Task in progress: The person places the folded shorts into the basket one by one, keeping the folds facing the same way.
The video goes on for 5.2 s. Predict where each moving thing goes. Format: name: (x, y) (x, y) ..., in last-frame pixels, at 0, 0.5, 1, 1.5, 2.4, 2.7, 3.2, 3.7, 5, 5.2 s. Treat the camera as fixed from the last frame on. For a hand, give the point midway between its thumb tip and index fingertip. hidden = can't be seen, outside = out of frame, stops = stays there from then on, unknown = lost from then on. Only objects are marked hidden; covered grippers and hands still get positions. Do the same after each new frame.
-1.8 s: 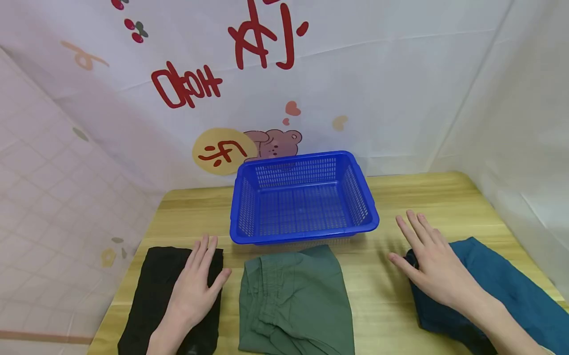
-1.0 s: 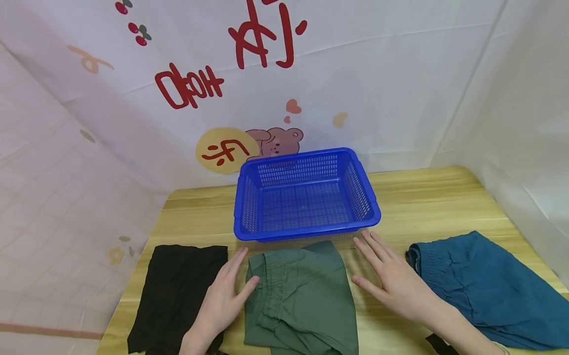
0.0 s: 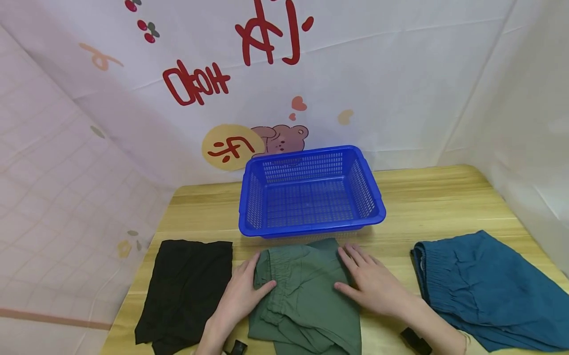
folded green shorts: (307, 295) (314, 294) (328, 290) (329, 289) (329, 287) (329, 286) (330, 278) (332, 257) (327, 248) (327, 241)
left hand: (267, 268) (276, 266) (293, 264) (297, 262) (302, 263) (305, 264) (303, 259) (298, 249) (285, 242) (285, 236)
right hand: (337, 268) (344, 272) (357, 269) (354, 267) (350, 266) (347, 266) (355, 257) (366, 237) (364, 230) (365, 223)

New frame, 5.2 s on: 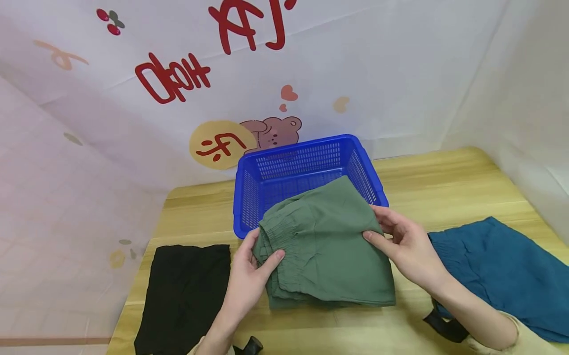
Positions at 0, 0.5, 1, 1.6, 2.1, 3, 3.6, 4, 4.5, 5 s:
folded green shorts: (325, 244) (324, 212) (312, 179) (292, 153) (296, 175) (296, 195) (295, 195) (295, 199) (295, 198) (295, 205)
left hand: (280, 239) (267, 210) (249, 175) (251, 145) (256, 156) (269, 173) (271, 176) (272, 188) (271, 185) (281, 178)
right hand: (366, 221) (354, 187) (337, 149) (331, 122) (325, 140) (322, 169) (322, 170) (319, 179) (326, 185) (329, 183)

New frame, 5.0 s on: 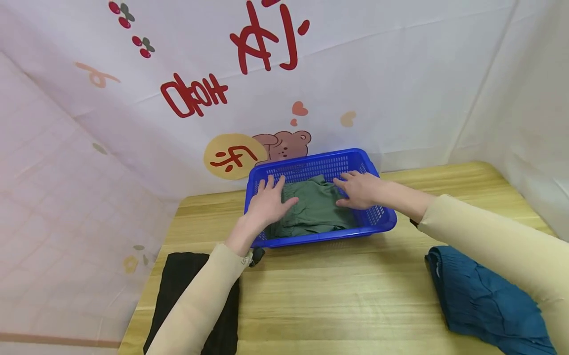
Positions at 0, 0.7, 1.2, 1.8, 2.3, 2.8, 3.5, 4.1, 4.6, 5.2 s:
folded teal shorts: (487, 299) (487, 299) (487, 299) (487, 299) (487, 299) (487, 299) (503, 298) (493, 300) (485, 306) (431, 308)
left hand: (291, 187) (326, 213) (353, 235) (390, 259) (409, 265) (422, 264) (438, 265) (431, 264) (421, 272) (374, 271)
right hand: (337, 192) (377, 204) (422, 221) (465, 235) (501, 240) (528, 243) (519, 251) (513, 253) unknown

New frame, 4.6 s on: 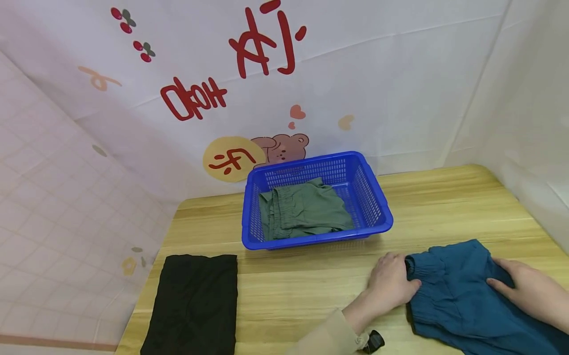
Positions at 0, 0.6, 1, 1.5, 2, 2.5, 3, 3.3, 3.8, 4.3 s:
folded teal shorts: (471, 299) (420, 299) (388, 296) (349, 298) (345, 299) (351, 299) (350, 295) (348, 283) (353, 268) (356, 266)
left hand: (417, 272) (371, 272) (339, 274) (305, 280) (305, 279) (314, 270) (312, 270) (302, 255) (302, 246) (301, 247)

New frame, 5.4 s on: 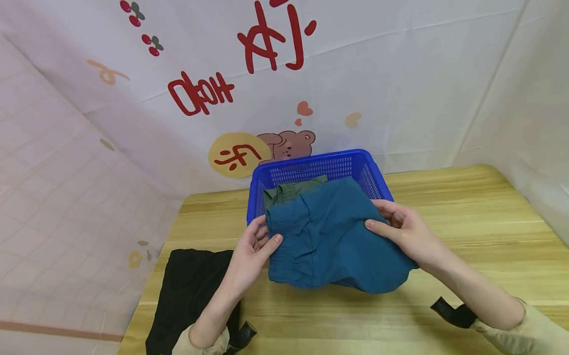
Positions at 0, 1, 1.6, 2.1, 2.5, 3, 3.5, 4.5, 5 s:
folded teal shorts: (337, 236) (307, 184) (303, 171) (307, 179) (307, 189) (310, 200) stops
left hand: (274, 226) (249, 181) (252, 167) (258, 169) (264, 177) (272, 186) (274, 195) (278, 198) (282, 193)
right hand: (365, 214) (327, 155) (324, 146) (322, 156) (324, 169) (326, 178) (329, 182) (332, 196) (331, 193)

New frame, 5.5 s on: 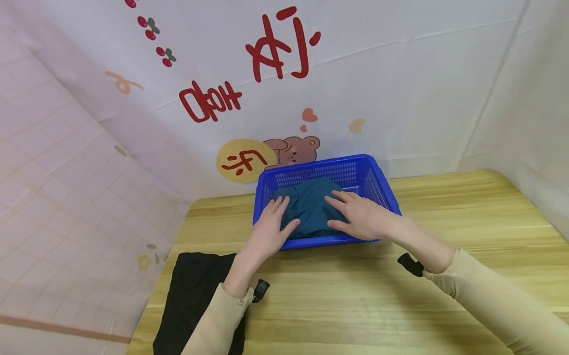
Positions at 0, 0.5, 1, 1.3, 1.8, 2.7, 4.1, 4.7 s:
folded black shorts: (192, 296) (192, 296) (192, 296) (192, 296) (192, 296) (192, 296) (213, 297) (226, 296)
left hand: (294, 210) (292, 221) (285, 233) (280, 236) (263, 235) (221, 245) (188, 270) (199, 275)
right hand: (327, 211) (319, 226) (309, 234) (306, 240) unknown

